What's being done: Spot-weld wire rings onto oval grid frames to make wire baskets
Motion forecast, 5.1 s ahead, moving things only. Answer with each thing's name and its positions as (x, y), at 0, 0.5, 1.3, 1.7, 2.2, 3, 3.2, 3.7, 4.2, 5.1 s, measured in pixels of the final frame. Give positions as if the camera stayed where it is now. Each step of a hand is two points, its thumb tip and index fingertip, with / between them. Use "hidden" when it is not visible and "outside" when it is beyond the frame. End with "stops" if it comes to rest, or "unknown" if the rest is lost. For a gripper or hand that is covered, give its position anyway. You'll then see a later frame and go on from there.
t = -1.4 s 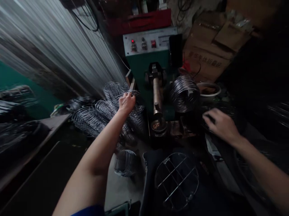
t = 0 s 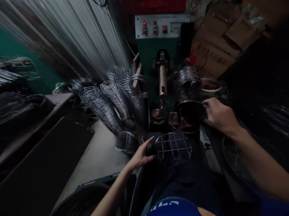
oval wire grid frame: (173, 149) (175, 146) (173, 146) (173, 147) (173, 148) (171, 150) (172, 147) (169, 151) (170, 156) (171, 149)
large wire ring: (191, 117) (177, 148) (173, 147) (173, 148) (173, 149) (171, 151) (172, 147) (169, 152) (170, 157) (172, 151)
small wire ring: hidden (151, 146) (148, 146) (150, 144) (150, 145) (149, 146) (149, 147) (149, 148) (148, 149) (170, 150)
left hand: (156, 156)/(155, 138) (152, 146)/(155, 141) (156, 147)/(156, 140) (156, 148)/(156, 141) (156, 148)/(156, 141) (155, 150)/(154, 143) (153, 148)/(154, 140) (152, 150)/(153, 143) (152, 155)/(154, 148) (153, 147)/(154, 139)
right hand: (205, 107)/(202, 105) (192, 138)/(191, 138) (189, 142)/(186, 138) (189, 143)/(186, 139) (190, 146)/(187, 139) (188, 148)/(185, 140) (190, 148)/(188, 139) (185, 150)/(183, 142) (188, 156)/(186, 147) (187, 145)/(183, 136)

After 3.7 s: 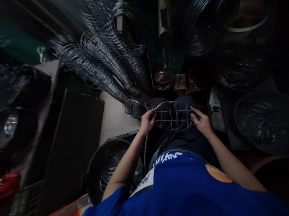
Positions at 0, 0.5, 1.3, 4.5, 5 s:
oval wire grid frame: (174, 116) (175, 121) (176, 116) (164, 116) (168, 115)
large wire ring: (174, 116) (175, 121) (176, 116) (163, 115) (168, 114)
small wire ring: (152, 113) (152, 114) (174, 115) hidden hidden
left hand: (156, 115)/(157, 109) (156, 120)/(158, 113) (156, 113)/(157, 105) (152, 115)/(151, 106) (157, 117)/(158, 112)
right hand: (191, 115)/(190, 107) (194, 120)/(192, 112) (195, 110)/(192, 101) unknown

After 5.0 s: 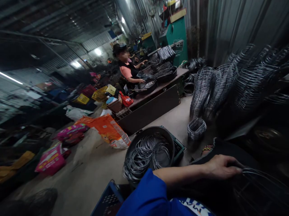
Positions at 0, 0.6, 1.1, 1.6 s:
oval wire grid frame: (264, 192) (280, 210) (283, 210) (277, 208)
large wire ring: (264, 190) (282, 215) (284, 214) (279, 210)
left hand: (243, 173)/(244, 169) (244, 170)/(243, 167) (237, 172)/(239, 165) (235, 173)/(241, 166)

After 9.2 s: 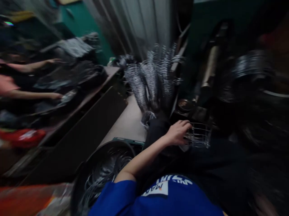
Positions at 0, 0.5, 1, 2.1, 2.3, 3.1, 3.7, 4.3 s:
oval wire grid frame: (197, 135) (196, 124) (195, 120) (194, 110) (194, 110) (195, 104) (194, 104) (191, 104)
large wire ring: (197, 141) (195, 129) (194, 126) (193, 116) (193, 115) (195, 110) (193, 109) (191, 110)
small wire ring: (197, 134) (196, 124) (195, 121) (194, 111) (194, 111) (195, 105) (194, 105) (191, 105)
left hand: (187, 140)/(192, 128) (186, 129)/(190, 119) (186, 125)/(191, 116) (186, 115)/(191, 106) (187, 114)/(191, 105) (188, 107)/(190, 99) (187, 105)/(191, 97) (179, 109)/(176, 103)

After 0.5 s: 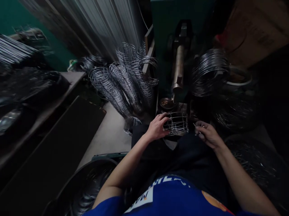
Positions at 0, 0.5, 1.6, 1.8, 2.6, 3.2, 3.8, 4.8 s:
oval wire grid frame: (176, 124) (174, 121) (172, 111) (172, 110) (172, 104) (171, 104) (169, 104) (176, 112)
large wire ring: (176, 130) (174, 127) (172, 117) (172, 116) (173, 110) (171, 110) (170, 110) (176, 118)
small wire ring: (176, 124) (174, 122) (172, 112) (172, 111) (172, 105) (171, 105) (169, 105) (176, 113)
left hand: (168, 131)/(170, 121) (167, 127)/(170, 117) (166, 117)/(168, 107) (166, 116)/(168, 106) (166, 108)/(167, 100) (165, 106)/(167, 98) (158, 112)/(154, 105) (170, 120)/(167, 110)
right hand: (195, 126)/(196, 125) (178, 124)/(174, 124) (179, 115)/(173, 113) (178, 113)/(173, 113) (184, 110)/(186, 104) (190, 120)/(190, 121) (190, 118)/(189, 119) (179, 119)/(173, 117)

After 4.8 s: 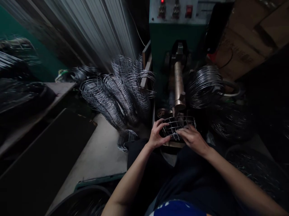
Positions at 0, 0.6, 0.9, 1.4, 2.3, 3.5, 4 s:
oval wire grid frame: (178, 128) (176, 124) (174, 120) (174, 118) (175, 131) (174, 127) (172, 119)
large wire ring: (178, 134) (175, 131) (174, 126) (174, 123) (175, 137) (174, 134) (172, 126)
small wire ring: (178, 128) (176, 126) (174, 122) (174, 119) (175, 132) (174, 128) (172, 121)
left hand: (171, 136)/(168, 125) (171, 130)/(167, 121) (170, 126)/(166, 117) (168, 128)/(160, 116) (173, 138)/(171, 127) (173, 131)/(170, 120) (172, 123)/(166, 112)
right hand: (181, 135)/(175, 133) (179, 128)/(176, 127) (178, 121)/(179, 122) (195, 126)/(194, 126) (179, 137)/(176, 136) (180, 130)/(173, 128) (176, 120)/(178, 121)

